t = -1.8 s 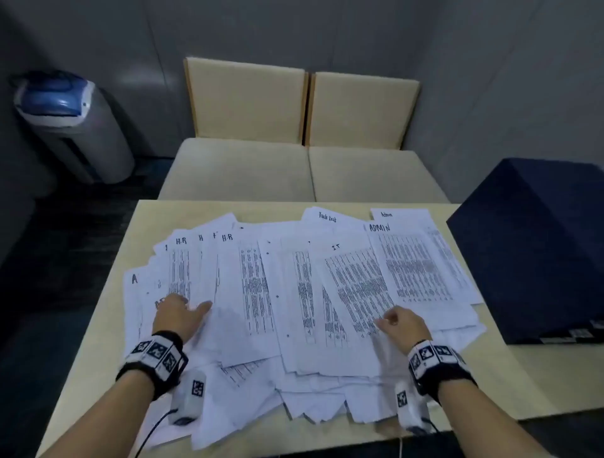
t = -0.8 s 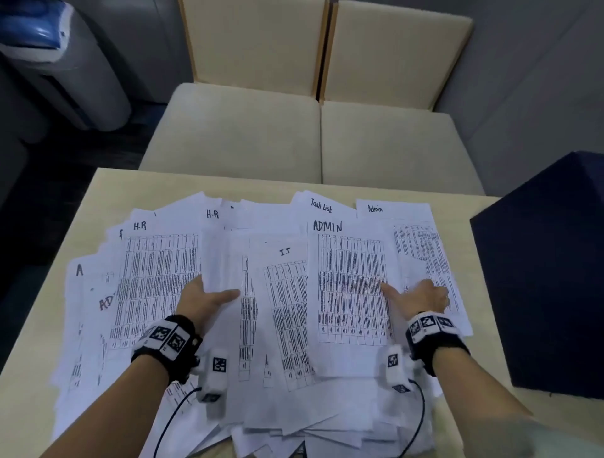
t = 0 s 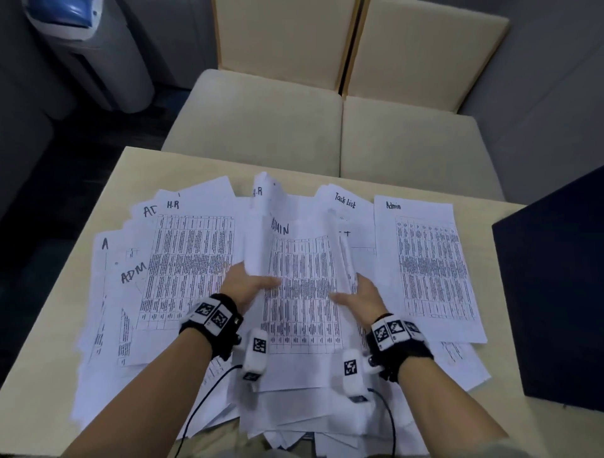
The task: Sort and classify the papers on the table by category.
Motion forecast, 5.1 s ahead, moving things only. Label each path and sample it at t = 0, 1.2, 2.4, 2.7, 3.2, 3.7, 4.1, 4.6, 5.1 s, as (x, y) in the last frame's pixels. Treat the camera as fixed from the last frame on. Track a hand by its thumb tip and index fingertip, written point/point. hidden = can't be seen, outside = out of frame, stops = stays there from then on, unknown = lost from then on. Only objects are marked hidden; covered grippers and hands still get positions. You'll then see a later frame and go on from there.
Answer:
paper stack with "Admin" top sheet: (300, 295) (316, 289) (318, 263) (316, 271) (320, 266) (304, 278) (306, 270) (308, 267) (303, 264)
left hand: (283, 282)/(266, 270) (259, 278)/(229, 274) (196, 249)/(219, 258) (221, 267)/(205, 258) (209, 228)/(202, 261) (208, 259)/(209, 269) (174, 213)/(176, 226) (250, 178)/(245, 180) (333, 232)/(312, 239)
right hand: (327, 294)/(337, 279) (393, 271)/(398, 268) (340, 262)/(359, 255) (352, 270)/(370, 266) (358, 271)/(357, 265) (348, 278)/(350, 274) (357, 277)/(359, 287) (365, 269)/(358, 250) (352, 259)/(351, 261)

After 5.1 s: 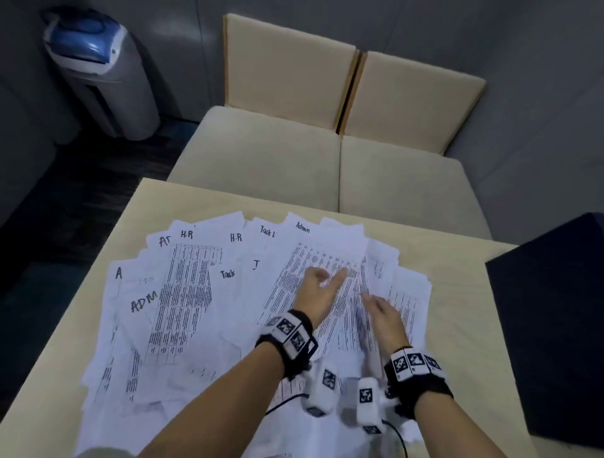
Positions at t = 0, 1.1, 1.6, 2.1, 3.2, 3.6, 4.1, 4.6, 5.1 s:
paper stack with "Admin" top sheet: (316, 297) (293, 307) (348, 247) (347, 195) (332, 254) (325, 230) (327, 259) (308, 264) (298, 249)
left hand: (349, 269)/(326, 274) (253, 309)/(233, 295) (232, 280)/(216, 255) (242, 222)/(233, 191) (276, 255)/(269, 227) (258, 240)/(239, 207) (281, 237)/(275, 213) (283, 214)/(279, 220) (272, 187)/(258, 198)
right hand: (363, 294)/(360, 296) (309, 324)/(340, 312) (372, 308)/(380, 295) (355, 266)/(377, 266) (375, 235)/(375, 244) (356, 239)/(392, 252) (441, 208)/(428, 206) (363, 252)/(374, 243) (352, 222)/(323, 232)

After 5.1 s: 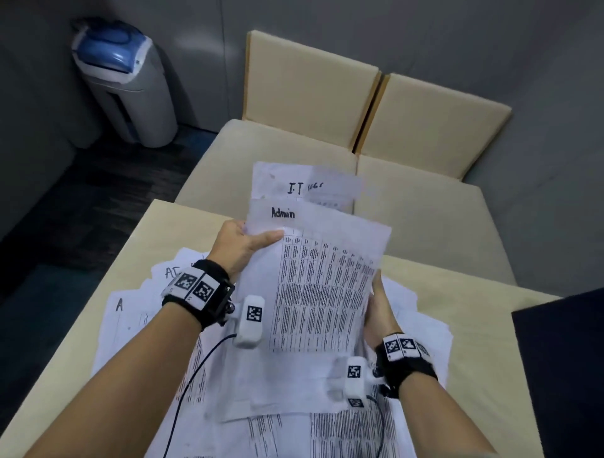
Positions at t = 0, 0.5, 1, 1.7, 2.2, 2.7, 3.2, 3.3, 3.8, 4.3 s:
paper stack with "Admin" top sheet: (311, 297) (291, 303) (326, 282) (336, 293) (334, 288) (328, 291) (551, 383) (574, 403) (495, 395) (508, 397)
paper stack with "Task List" top sheet: hidden hidden hidden hidden hidden hidden (355, 429) (355, 429) (355, 429) (347, 416)
left hand: (289, 234)/(272, 238) (262, 283)/(248, 277) (278, 305)/(275, 279) (298, 289)/(277, 230) (289, 281)/(266, 267) (281, 271)/(277, 254) (367, 361)/(349, 330) (364, 381)/(336, 340) (341, 393)/(318, 340) (318, 382)/(265, 369)
right hand: (372, 270)/(339, 277) (317, 304)/(318, 292) (349, 294)/(365, 275) (366, 317)/(370, 302) (340, 318)/(369, 299) (327, 327)/(350, 318) outside outside (543, 418)/(553, 393) (427, 393)/(438, 391)

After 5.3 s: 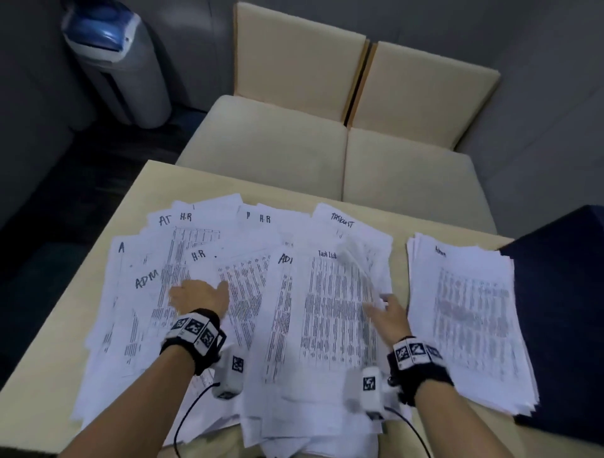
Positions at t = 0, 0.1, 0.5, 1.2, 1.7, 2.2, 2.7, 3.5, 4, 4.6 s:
paper stack with "Task List" top sheet: (326, 316) (329, 313) (337, 283) (417, 235) (293, 280) (297, 272) (360, 311) (347, 310) (358, 306) (413, 195)
left hand: (222, 281)/(186, 291) (225, 283)/(206, 288) (245, 269)/(210, 267) (241, 267)/(223, 259) (234, 253)/(228, 273) (256, 273)/(255, 261) (257, 286)/(242, 269) (302, 295)/(288, 293) (337, 303)/(312, 289) (357, 221)/(334, 198)
right hand: (362, 304)/(381, 296) (354, 310)/(381, 303) (371, 282)/(372, 272) (453, 236)/(453, 230) (326, 270)/(346, 272) (322, 278)/(324, 276) (388, 313)/(395, 312) (365, 311)/(394, 315) (378, 315)/(387, 313) (435, 238)/(452, 237)

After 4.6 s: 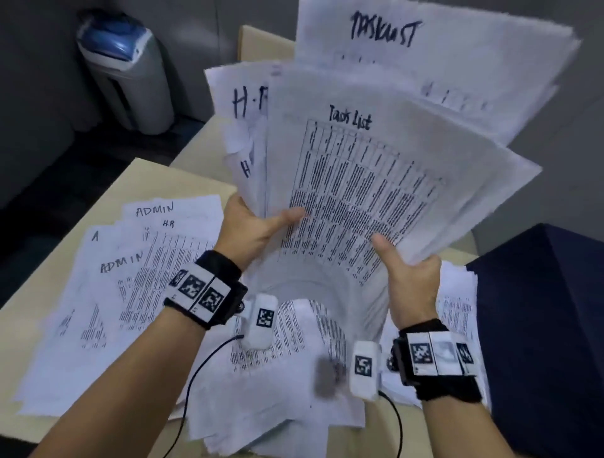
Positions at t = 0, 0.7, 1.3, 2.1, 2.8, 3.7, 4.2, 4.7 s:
paper stack with "Task List" top sheet: (359, 194) (296, 234) (300, 237) (420, 329) (432, 331) stops
paper bundle with "ADMIN" and "HR" headings: (274, 354) (274, 354) (274, 354) (274, 354) (275, 325) (202, 284) (146, 207) (182, 120)
left hand: (304, 213)/(287, 192) (255, 216)/(248, 183) (270, 216)/(258, 198) (335, 322)/(328, 316) (173, 296)/(157, 295) (169, 293)/(134, 279) (169, 293)/(129, 271) (164, 227)/(167, 242)
right hand: (376, 235)/(396, 237) (330, 249)/(341, 231) (315, 257)/(322, 247) (468, 331)/(464, 324) (333, 312)/(352, 315) (303, 296)/(321, 283) (332, 243)/(345, 237) (358, 163)/(361, 151)

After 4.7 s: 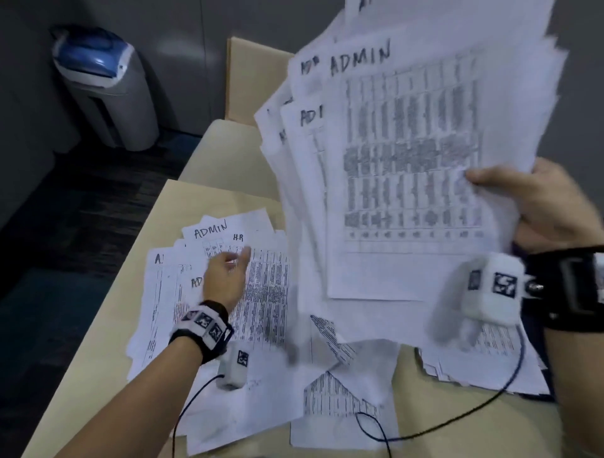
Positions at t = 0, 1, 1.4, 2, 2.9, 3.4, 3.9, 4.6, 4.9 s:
paper bundle with "ADMIN" and "HR" headings: (411, 161) (283, 275) (290, 261) (267, 276) (281, 215) (308, 201) (313, 229) (307, 214) (309, 207)
left hand: (247, 245)/(239, 260) (246, 272)/(223, 267) (281, 273)/(254, 268) (225, 281)/(200, 278) (253, 219)/(247, 193) (266, 229)/(255, 195) (247, 224)/(231, 200) (246, 236)/(238, 205) (252, 231)/(251, 208)
right hand: (467, 175)/(463, 164) (311, 282)/(320, 280) (309, 277)/(314, 272) (297, 295)/(299, 288) (338, 252)/(334, 243) (363, 233)/(373, 218) (351, 257)/(354, 239) (398, 221)/(376, 256) (404, 199)/(380, 193)

